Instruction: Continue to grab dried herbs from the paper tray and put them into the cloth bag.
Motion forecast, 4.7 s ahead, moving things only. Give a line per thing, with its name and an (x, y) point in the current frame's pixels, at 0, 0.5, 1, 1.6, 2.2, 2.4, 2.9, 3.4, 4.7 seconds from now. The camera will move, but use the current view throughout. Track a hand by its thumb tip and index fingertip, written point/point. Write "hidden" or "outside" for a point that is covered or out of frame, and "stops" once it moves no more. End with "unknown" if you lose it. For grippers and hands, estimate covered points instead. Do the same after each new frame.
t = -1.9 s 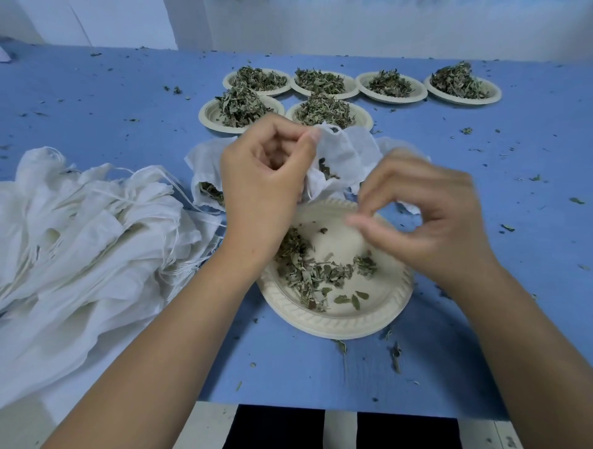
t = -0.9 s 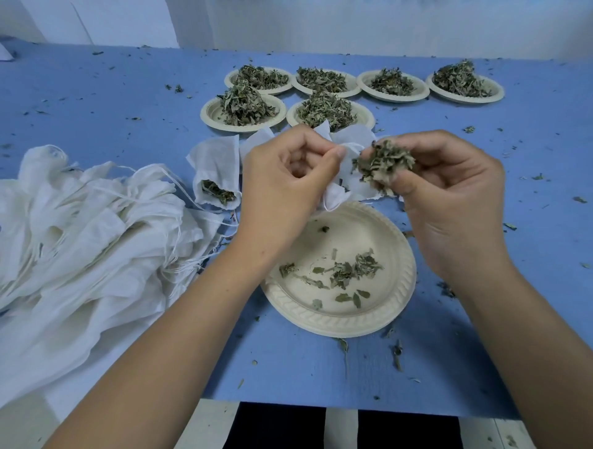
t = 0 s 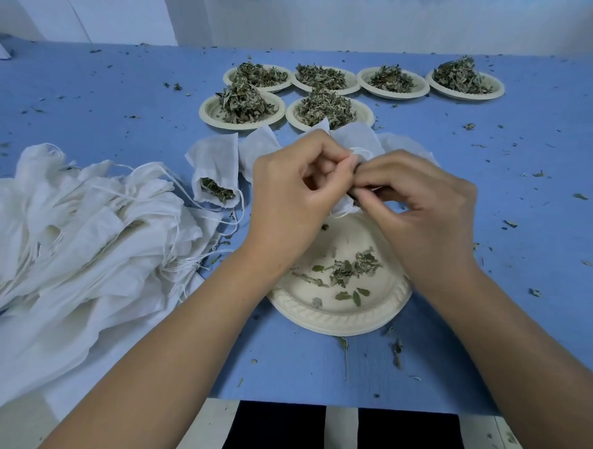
white cloth drawstring bag: (356, 156) (360, 170) (340, 161) (343, 162) (338, 157) (338, 158) (336, 155) (339, 158) (358, 170)
clump of dried herbs: (347, 270) (347, 270) (318, 278) (321, 287) (321, 287) (289, 270) (300, 284) (299, 291) (396, 149)
left hand: (348, 161)/(349, 168) (352, 159)/(354, 168) (323, 132)/(324, 145) (325, 135)/(327, 147) (318, 130)/(318, 145) (320, 131)/(321, 144) (318, 127)/(317, 143) (319, 127)/(320, 143) (344, 151)/(342, 164)
right hand: (358, 180)/(349, 182) (331, 223)/(315, 202) (322, 231)/(330, 278) (344, 200)/(379, 237) (334, 231)/(349, 276) (320, 277)/(309, 281) (304, 306)/(281, 285) (305, 299)/(290, 294) (381, 157)/(391, 135)

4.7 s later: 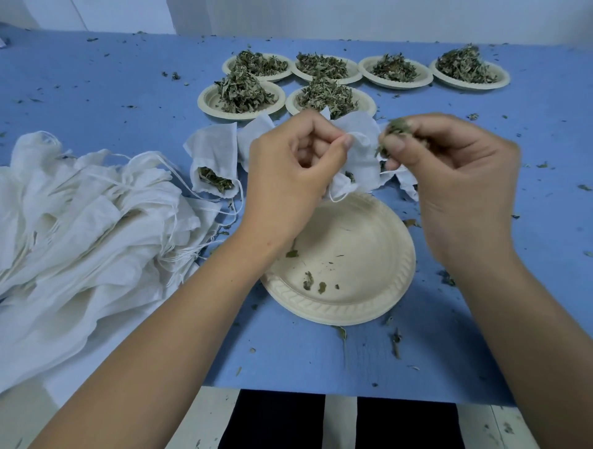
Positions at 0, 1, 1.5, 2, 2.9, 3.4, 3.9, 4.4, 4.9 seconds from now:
white cloth drawstring bag: (358, 157) (355, 144) (336, 145) (339, 147) (359, 146) (340, 148) (341, 148) (357, 151) (373, 167)
left hand: (343, 137)/(342, 151) (344, 138)/(344, 147) (314, 115)/(317, 129) (322, 120)/(324, 133) (349, 144)/(348, 155) (323, 121)/(324, 134) (324, 123)/(326, 134) (354, 147)/(353, 157) (370, 166)/(367, 171)
right hand: (381, 142)/(392, 119) (352, 166)/(355, 177) (308, 291)/(295, 253) (304, 290)/(289, 267) (352, 172)/(343, 170) (301, 270)/(292, 250) (304, 253)/(308, 256) (348, 174)/(343, 184) (341, 207)/(338, 191)

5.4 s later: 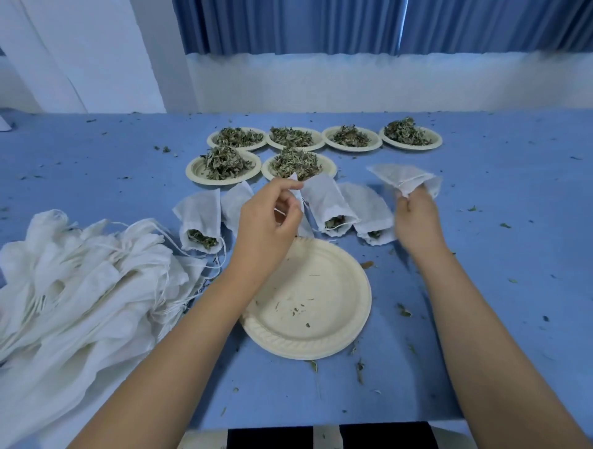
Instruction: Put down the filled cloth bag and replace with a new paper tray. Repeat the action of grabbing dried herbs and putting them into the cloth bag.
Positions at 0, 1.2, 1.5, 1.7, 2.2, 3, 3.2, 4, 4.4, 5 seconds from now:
white cloth drawstring bag: (408, 180) (405, 203) stops
paper tray of dried herbs: (298, 167) (304, 160) (298, 152) (285, 145) (259, 121) (310, 266) (309, 279) (303, 296) stops
white cloth drawstring bag: (199, 220) (199, 220) (199, 220) (199, 220) (199, 220) (199, 220) (199, 220) (185, 208) (286, 231) (267, 205)
left hand: (292, 200)/(301, 185) (279, 166)/(279, 160) (267, 157)/(265, 150) (249, 156)/(249, 152) (227, 141)/(227, 136) (253, 258)/(266, 250) (232, 260)/(237, 252) (223, 224)/(226, 235) (334, 148)/(328, 158) (270, 222)/(277, 190)
right hand: (403, 194)/(398, 200) (339, 208)/(354, 229) (342, 208)/(344, 229) (352, 198)/(339, 211) (330, 211)/(318, 200) (337, 229)/(328, 222) (331, 241)/(317, 227) (328, 235)/(315, 234) (293, 231)/(292, 208) (292, 220)/(286, 194)

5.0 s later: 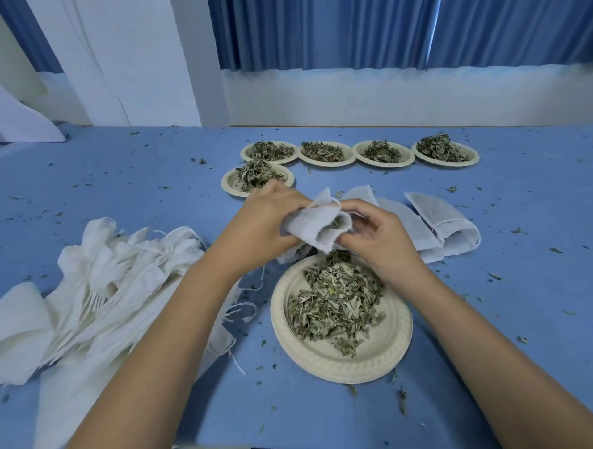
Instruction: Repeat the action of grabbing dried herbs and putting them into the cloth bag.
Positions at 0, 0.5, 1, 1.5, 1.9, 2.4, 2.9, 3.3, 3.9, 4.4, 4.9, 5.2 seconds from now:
white cloth drawstring bag: (318, 225) (246, 232) stops
white cloth drawstring bag: hidden hidden hidden (285, 189) (352, 207) (381, 208) (346, 215) (351, 212) (316, 211) (318, 218) (322, 230) (314, 218)
clump of dried herbs: hidden hidden hidden hidden hidden hidden hidden hidden (348, 274) (356, 241) (347, 245) (348, 247)
left hand: (307, 237)/(315, 206) (220, 239)/(217, 235) (217, 246)/(216, 248) (349, 203)/(349, 205) (347, 226)/(323, 215) (312, 204)/(320, 201) (340, 220)/(337, 218) (349, 224)/(352, 215) (295, 209)/(300, 206) (321, 245)/(325, 244) (321, 226)/(324, 232) (329, 226)/(327, 232)
right hand: (329, 237)/(326, 210) (351, 226)/(340, 222) (350, 231)/(340, 225) (348, 219)/(339, 215) (366, 211)/(369, 201) (382, 212)/(386, 214) (339, 230)/(350, 213) (351, 219)/(354, 215) (334, 290)/(322, 266) (363, 251)/(342, 229) (360, 250)/(342, 236) (361, 251)/(340, 231)

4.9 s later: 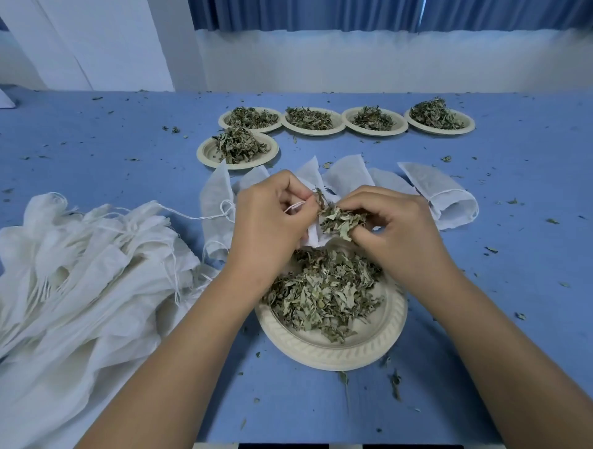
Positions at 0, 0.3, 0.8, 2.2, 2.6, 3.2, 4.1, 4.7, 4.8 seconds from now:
white cloth drawstring bag: (310, 204) (301, 190) (317, 208) (330, 217) (331, 215) (325, 205) (316, 210) (323, 209) (328, 218)
clump of dried herbs: (339, 219) (339, 222) (346, 223) (347, 230) (343, 219) hidden hidden hidden hidden
left hand: (310, 199)/(313, 206) (319, 199)/(316, 205) (322, 197)/(321, 205) (333, 199)/(330, 207) (330, 190)/(323, 202) (315, 182)/(309, 194) (316, 192)/(312, 203) (315, 187)/(310, 199) (330, 194)/(324, 207)
right hand: (353, 225)/(333, 210) (353, 226)/(331, 204) (352, 216)/(335, 202) (335, 230)/(327, 222) (344, 215)/(339, 209) (346, 209)/(331, 221) (340, 214)/(348, 191) (342, 212)/(341, 206) (339, 219)/(334, 222)

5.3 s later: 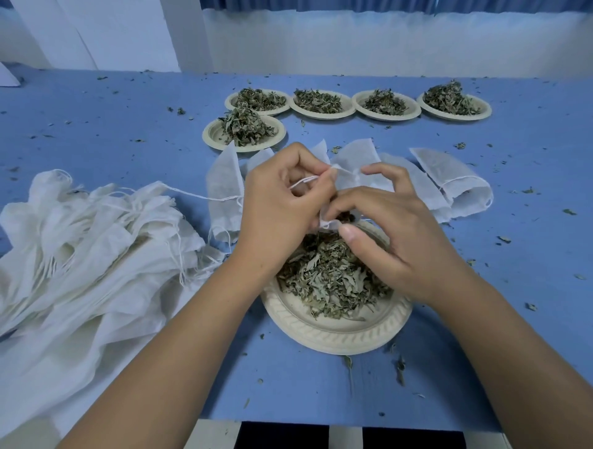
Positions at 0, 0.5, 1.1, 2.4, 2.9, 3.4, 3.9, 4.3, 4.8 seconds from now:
white cloth drawstring bag: (339, 190) (312, 170) (322, 181) (334, 191) (325, 185) (329, 189) (335, 196) (334, 189) (312, 134)
clump of dried herbs: hidden hidden (332, 234) (339, 201) (328, 189) (332, 192) hidden hidden hidden
left hand: (330, 167)/(324, 181) (286, 145)/(283, 156) (306, 155)/(300, 166) (325, 165)/(319, 177) (312, 155)/(304, 169) (318, 159)/(311, 172) (335, 169)/(329, 181) (320, 162)/(316, 173) (289, 135)/(287, 146)
right hand: (342, 215)/(329, 214) (370, 183)/(368, 197) (336, 232)/(334, 222) (372, 185)/(349, 189) (340, 213)/(350, 189) (337, 217)/(343, 197) (341, 205)/(330, 210) (360, 190)/(336, 197) (339, 265)/(333, 247)

